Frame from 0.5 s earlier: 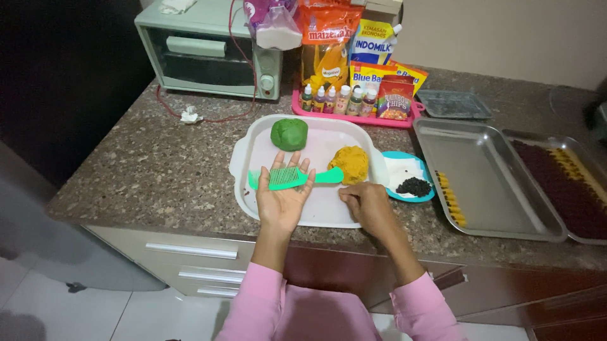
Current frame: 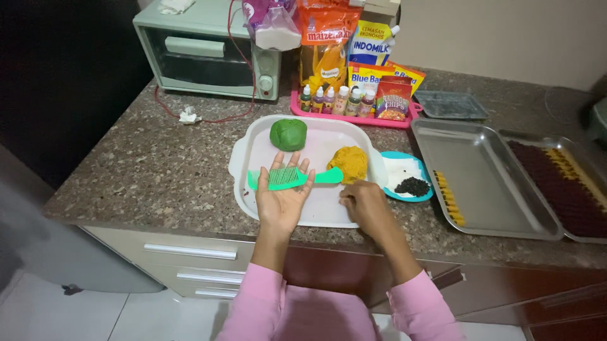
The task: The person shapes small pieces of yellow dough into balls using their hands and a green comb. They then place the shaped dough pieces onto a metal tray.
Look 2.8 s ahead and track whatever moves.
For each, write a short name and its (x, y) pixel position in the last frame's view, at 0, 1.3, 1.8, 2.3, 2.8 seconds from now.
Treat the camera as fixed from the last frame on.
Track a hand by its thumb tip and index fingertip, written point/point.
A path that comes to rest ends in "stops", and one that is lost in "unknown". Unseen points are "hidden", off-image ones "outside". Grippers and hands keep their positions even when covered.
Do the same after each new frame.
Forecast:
green plastic comb: (295, 177) (352, 193) stops
left hand: (263, 167)/(282, 154) (271, 160)/(307, 144) (276, 167)/(317, 154) (273, 199)/(270, 164) (275, 172)/(292, 147)
right hand: (344, 200)/(341, 198) (288, 157)/(285, 131) (298, 162)/(291, 130) (282, 188)/(280, 162) (286, 170)/(278, 148)

